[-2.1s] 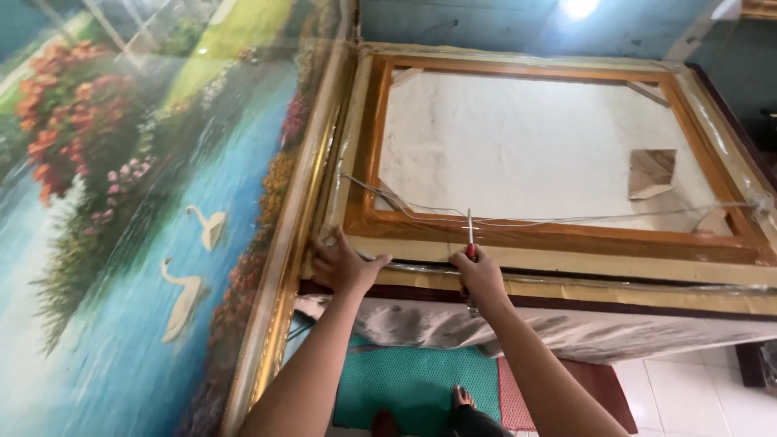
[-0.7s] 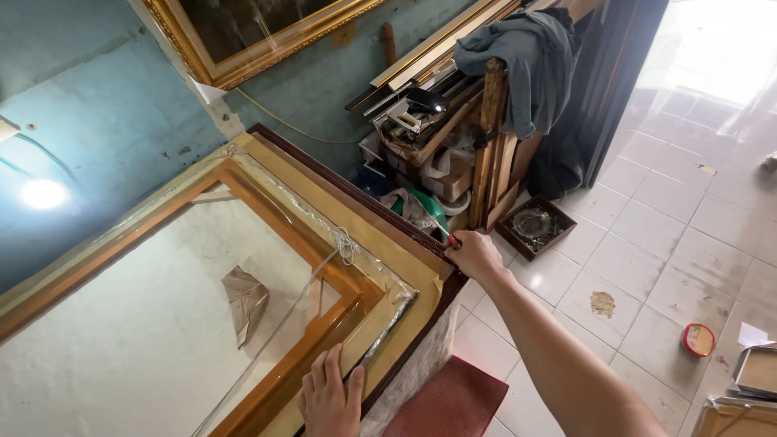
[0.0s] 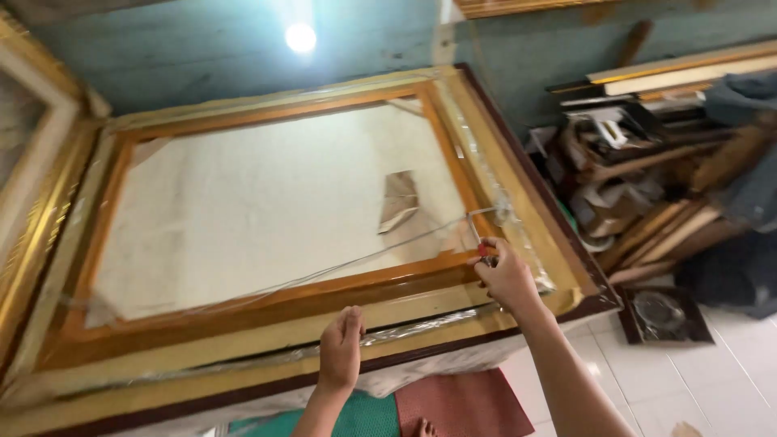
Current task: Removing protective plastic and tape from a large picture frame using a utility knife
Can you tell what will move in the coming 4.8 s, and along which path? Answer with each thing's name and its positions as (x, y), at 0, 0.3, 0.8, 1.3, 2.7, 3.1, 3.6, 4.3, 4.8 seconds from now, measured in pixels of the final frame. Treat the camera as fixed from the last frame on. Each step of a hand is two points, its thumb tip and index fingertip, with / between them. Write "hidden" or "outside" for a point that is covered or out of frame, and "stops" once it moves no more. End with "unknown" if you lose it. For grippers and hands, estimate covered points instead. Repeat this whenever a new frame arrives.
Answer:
red-handled screwdriver-like tool: (483, 251) (294, 301) (52, 400) (69, 390) (38, 410) (29, 414) (98, 388) (102, 358) (72, 400)
left hand: (354, 310)/(359, 338) (214, 368)/(237, 386) outside (43, 423)/(13, 405) (11, 433)/(0, 402) (24, 426)/(9, 400) outside (2, 393)/(10, 393) (45, 379)/(47, 387)
right hand: (480, 265)/(481, 244) (291, 317)/(293, 303) (51, 414)/(50, 389) (66, 394)/(73, 380) (33, 434)/(37, 405) outside/(28, 406) (93, 407)/(96, 379) (92, 380)/(102, 360) (71, 408)/(81, 391)

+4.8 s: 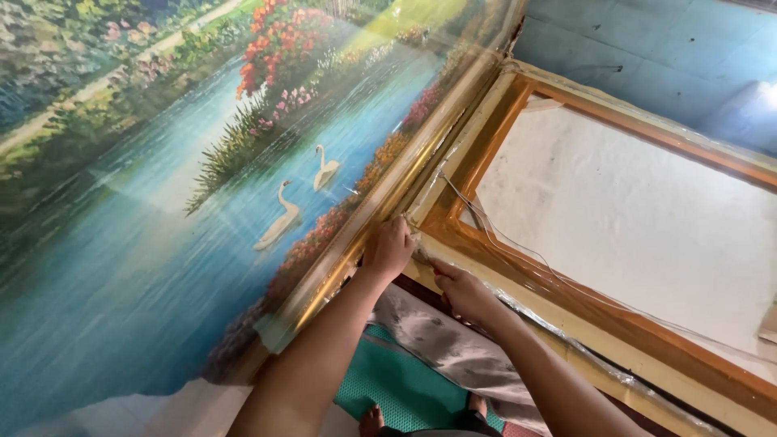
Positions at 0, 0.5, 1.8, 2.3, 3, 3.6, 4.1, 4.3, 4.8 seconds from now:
red-handled screwdriver-like tool: (435, 268) (433, 269) (423, 285) (477, 276) (487, 279) (481, 275) (419, 241) (415, 237) (420, 233)
left hand: (407, 233)/(404, 239) (413, 237)/(405, 230) (408, 235)/(403, 235) (418, 245)/(409, 255) (413, 248)/(410, 246) (419, 251)/(412, 253) (396, 245)/(396, 247) (394, 244)/(395, 249) (394, 246)/(394, 254)
right hand: (441, 276)/(434, 263) (440, 276)/(436, 266) (425, 284)/(430, 278) (468, 279)/(467, 287) (482, 283)/(477, 289) (472, 277)/(473, 285) (419, 259)/(427, 252) (409, 253)/(423, 249) (415, 246)/(424, 247)

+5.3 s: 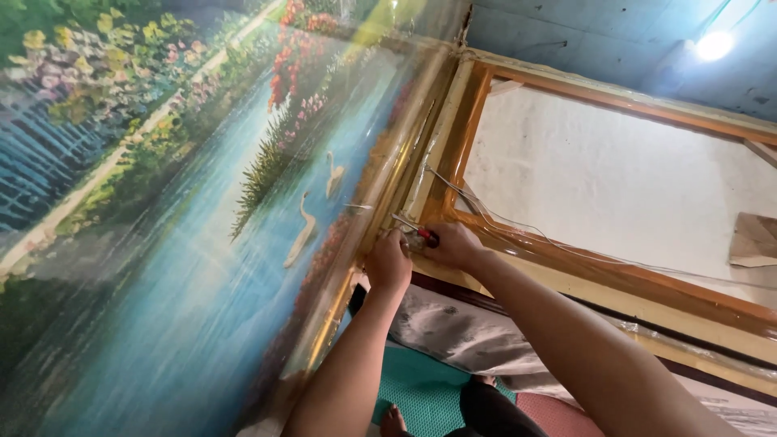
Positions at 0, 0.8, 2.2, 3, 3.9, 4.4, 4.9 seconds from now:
red-handled screwdriver-like tool: (422, 233) (435, 223) (428, 229) (428, 225) (447, 217) (515, 248) (705, 317)
left hand: (403, 246)/(404, 251) (402, 247)/(403, 252) (404, 251)/(405, 257) (409, 250)/(408, 256) (409, 252)/(412, 260) (480, 252)/(482, 254) (676, 313)/(678, 311)
right hand: (423, 250)/(429, 241) (428, 241)/(433, 237) (429, 243)/(429, 236) (426, 239)/(436, 249) (436, 231)/(439, 236) (488, 258)/(492, 252) (670, 316)/(665, 308)

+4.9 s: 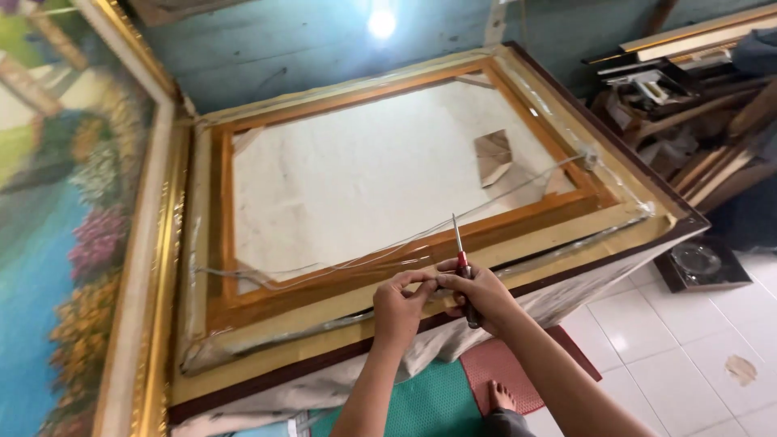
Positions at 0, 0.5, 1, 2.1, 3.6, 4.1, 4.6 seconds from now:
red-handled screwdriver-like tool: (463, 262) (667, 235) (693, 198) (659, 187) (227, 327) (226, 323) (214, 328)
left hand: (433, 281)/(434, 276) (618, 238)/(618, 255) (624, 219)/(620, 246) (567, 251)/(586, 246) (216, 358)/(176, 349) (230, 345)/(197, 344) (229, 348)/(198, 346)
right hand: (437, 280)/(439, 270) (636, 241)/(644, 239) (684, 208)/(689, 212) (647, 189)/(642, 196) (231, 330)/(224, 326) (227, 322)/(225, 327) (237, 341)/(216, 328)

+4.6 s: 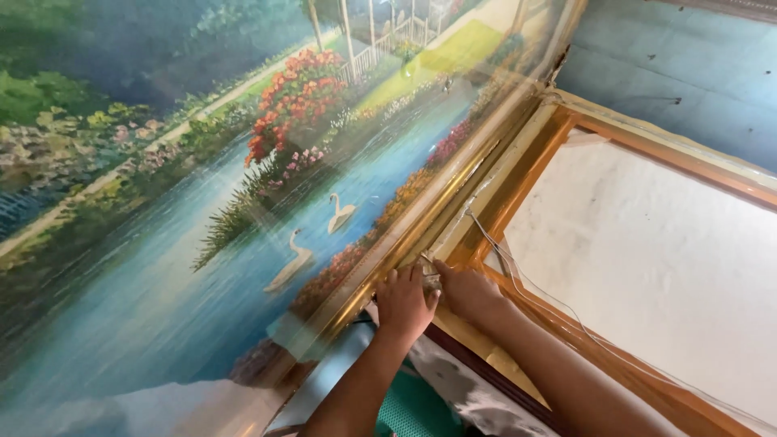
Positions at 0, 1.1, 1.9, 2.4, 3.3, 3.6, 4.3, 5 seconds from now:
red-handled screwdriver-like tool: (436, 266) (442, 275) (443, 274) (444, 275) (443, 280) (441, 279) (442, 290) (465, 284)
left hand: (438, 293)/(419, 268) (438, 291)/(420, 264) (434, 289)/(417, 266) (437, 290)/(418, 270) (436, 289)/(418, 269) (437, 288)/(418, 269) (416, 271)/(416, 265) (411, 267)/(414, 266)
right hand: (443, 291)/(435, 265) (451, 296)/(442, 274) (445, 279)/(437, 275) (448, 291)/(442, 275) (446, 288)/(440, 278) (439, 295)/(435, 272) (442, 298)/(442, 289) (466, 292)/(463, 279)

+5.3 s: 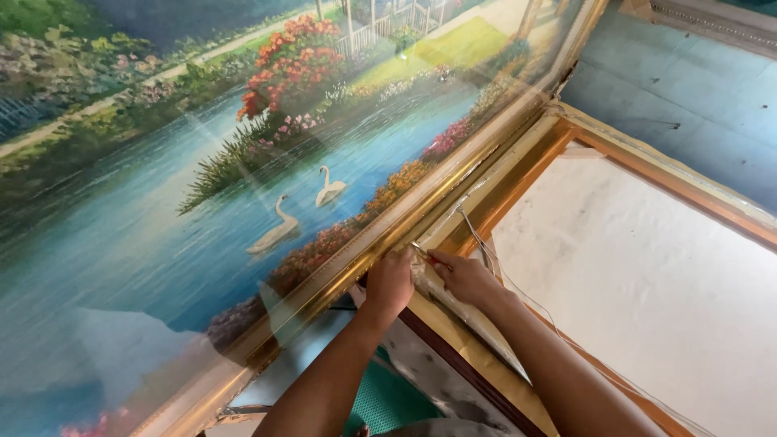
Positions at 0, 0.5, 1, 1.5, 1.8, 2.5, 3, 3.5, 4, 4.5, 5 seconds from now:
red-handled screwdriver-like tool: (431, 259) (428, 256) (426, 258) (417, 259) (425, 258) (456, 269) stops
left hand: (408, 269)/(411, 261) (408, 265)/(408, 267) (408, 262)/(409, 263) (409, 261)/(409, 263) (410, 261)/(409, 265) (406, 251)/(411, 251) (409, 248)/(409, 254) (416, 247)/(411, 256) (410, 243)/(407, 252) (411, 247)/(409, 256) (409, 252)/(408, 252)
right hand: (434, 265)/(430, 255) (431, 264)/(423, 259) (426, 284)/(428, 261) (409, 283)/(416, 273) (424, 279)/(427, 261) (452, 277)/(454, 269) (454, 280)/(452, 278) (460, 281)/(455, 282) stops

